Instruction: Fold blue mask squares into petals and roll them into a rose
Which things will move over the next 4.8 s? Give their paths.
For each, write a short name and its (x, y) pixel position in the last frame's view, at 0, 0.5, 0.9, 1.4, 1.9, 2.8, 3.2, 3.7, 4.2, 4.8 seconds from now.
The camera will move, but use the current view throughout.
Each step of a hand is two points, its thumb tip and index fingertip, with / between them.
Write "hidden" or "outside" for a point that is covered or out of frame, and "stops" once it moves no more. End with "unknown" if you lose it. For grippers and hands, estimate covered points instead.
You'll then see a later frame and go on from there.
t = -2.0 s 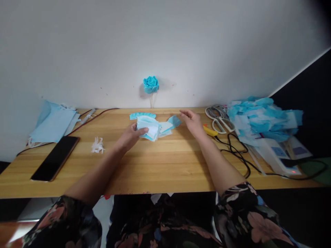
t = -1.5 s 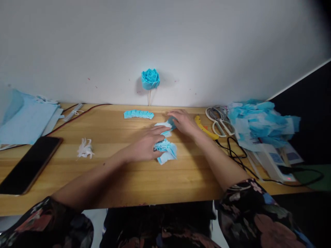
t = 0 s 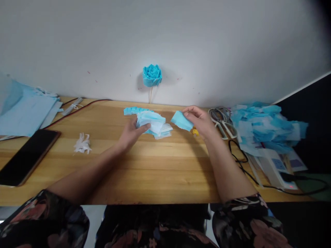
thick stack of blue mask squares: (152, 123) (151, 122) (154, 123) (151, 127) (156, 130) (139, 114) (139, 114) (138, 114) (138, 114) (156, 136)
single blue mask square: (182, 121) (174, 120) (177, 122) (160, 134) (159, 133) hidden hidden hidden hidden hidden
thin stack of blue mask squares: (164, 132) (164, 132) (164, 132) hidden hidden (162, 130) (161, 133) (163, 134) (162, 134) (191, 117)
left hand: (151, 124)/(149, 120) (152, 123)/(151, 115) (155, 128)/(152, 116) (161, 138)/(158, 117) (160, 132)/(159, 121) (137, 116)/(135, 108) (137, 115)/(135, 109) (137, 115)/(135, 108) (137, 115)/(134, 109) (156, 136)/(155, 120)
right hand: (185, 113)/(182, 112) (178, 118)/(175, 114) (177, 122)/(180, 121) (162, 132)/(158, 123) (162, 131)/(157, 121) (167, 124)/(163, 123) (164, 131)/(165, 132) (164, 128)/(161, 119) (163, 132)/(162, 133) (187, 110)/(181, 119)

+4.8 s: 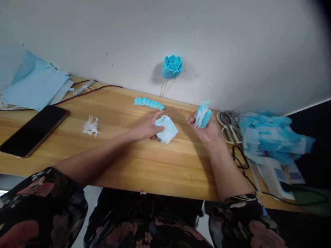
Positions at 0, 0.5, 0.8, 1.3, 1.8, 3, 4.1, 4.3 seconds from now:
thick stack of blue mask squares: (166, 129) (159, 133) stops
thin stack of blue mask squares: (203, 115) (199, 114) (179, 118) (172, 122) (170, 122) (171, 121) (175, 119) (175, 120)
left hand: (165, 129)/(166, 113) (168, 123)/(171, 115) (176, 131)/(175, 124) (168, 122)/(165, 123) (166, 122)/(166, 122) (165, 122)/(168, 124) (163, 120)/(176, 115) (164, 122)/(175, 119)
right hand: (203, 107)/(193, 115) (194, 109)/(185, 116) (180, 116)/(179, 118) (176, 119)/(175, 120) (178, 121)/(176, 119) (176, 120)/(174, 114) (183, 119)/(179, 122) (181, 119)/(179, 118)

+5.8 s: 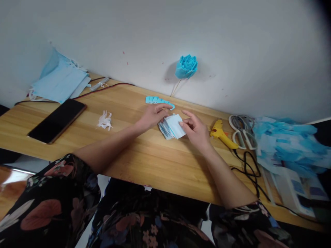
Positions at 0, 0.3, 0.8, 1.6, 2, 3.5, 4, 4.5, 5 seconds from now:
thick stack of blue mask squares: (167, 130) (167, 130) (168, 130) (186, 120) (183, 120) (163, 102) (162, 102) (177, 134) (176, 133)
left hand: (166, 112)/(173, 109) (165, 111)/(171, 106) (169, 109)/(171, 105) (176, 124)/(178, 96) (174, 131)/(177, 102) (162, 103)/(156, 87) (162, 102)/(156, 87) (175, 134)/(182, 123) (183, 128)/(183, 124)
right hand: (179, 123)/(180, 112) (176, 123)/(178, 112) (168, 132)/(169, 123) (175, 125)/(181, 110) (176, 128)/(191, 106) (177, 154)/(180, 135) (187, 145)/(188, 140) (207, 123)/(203, 129) (193, 119)/(185, 127)

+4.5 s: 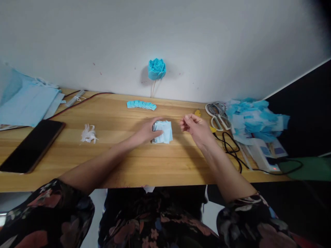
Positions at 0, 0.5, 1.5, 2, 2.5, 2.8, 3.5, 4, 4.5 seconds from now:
left hand: (161, 132)/(165, 120) (166, 124)/(165, 121) (153, 114)/(153, 119) (155, 115)/(155, 119) (156, 116)/(155, 120) (157, 116)/(158, 119) (164, 120)/(162, 121) (162, 116)/(159, 122) (164, 120)/(163, 123)
right hand: (183, 115)/(183, 121) (171, 114)/(167, 123) (190, 100)/(180, 112) (182, 121)/(172, 118) (176, 121)/(173, 122) (175, 112)/(175, 116) (170, 117)/(164, 124) (181, 109)/(181, 123) (173, 122)/(175, 124)

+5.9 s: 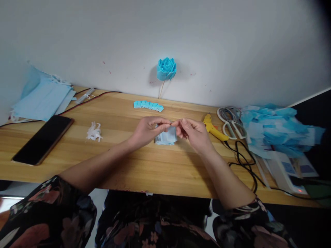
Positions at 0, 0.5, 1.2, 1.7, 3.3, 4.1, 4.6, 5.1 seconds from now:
thick stack of blue mask squares: (166, 136) (166, 136) (166, 136) (166, 136) (166, 138) (163, 134) (167, 126) (167, 124)
left hand: (171, 126)/(172, 127) (163, 123)/(167, 126) (116, 84)/(121, 87) unknown
right hand: (181, 118)/(173, 128) (173, 126)/(166, 129) (192, 109)/(184, 107) (183, 113)/(177, 114) (165, 138)/(164, 117) (167, 135)/(174, 104) (165, 134)/(175, 105) (162, 135)/(173, 107)

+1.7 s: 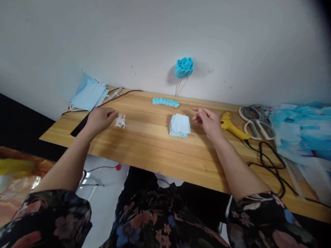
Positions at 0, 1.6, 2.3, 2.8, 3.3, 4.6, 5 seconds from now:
thick stack of blue mask squares: (179, 125) (180, 127) (177, 120) (181, 115) (181, 113) (179, 112) (179, 111)
right hand: (198, 108)/(193, 110) (179, 131)/(180, 112) (181, 128)/(190, 99) (180, 127)/(191, 100) (177, 127)/(189, 103) (179, 125)/(188, 101) (182, 121)/(191, 102)

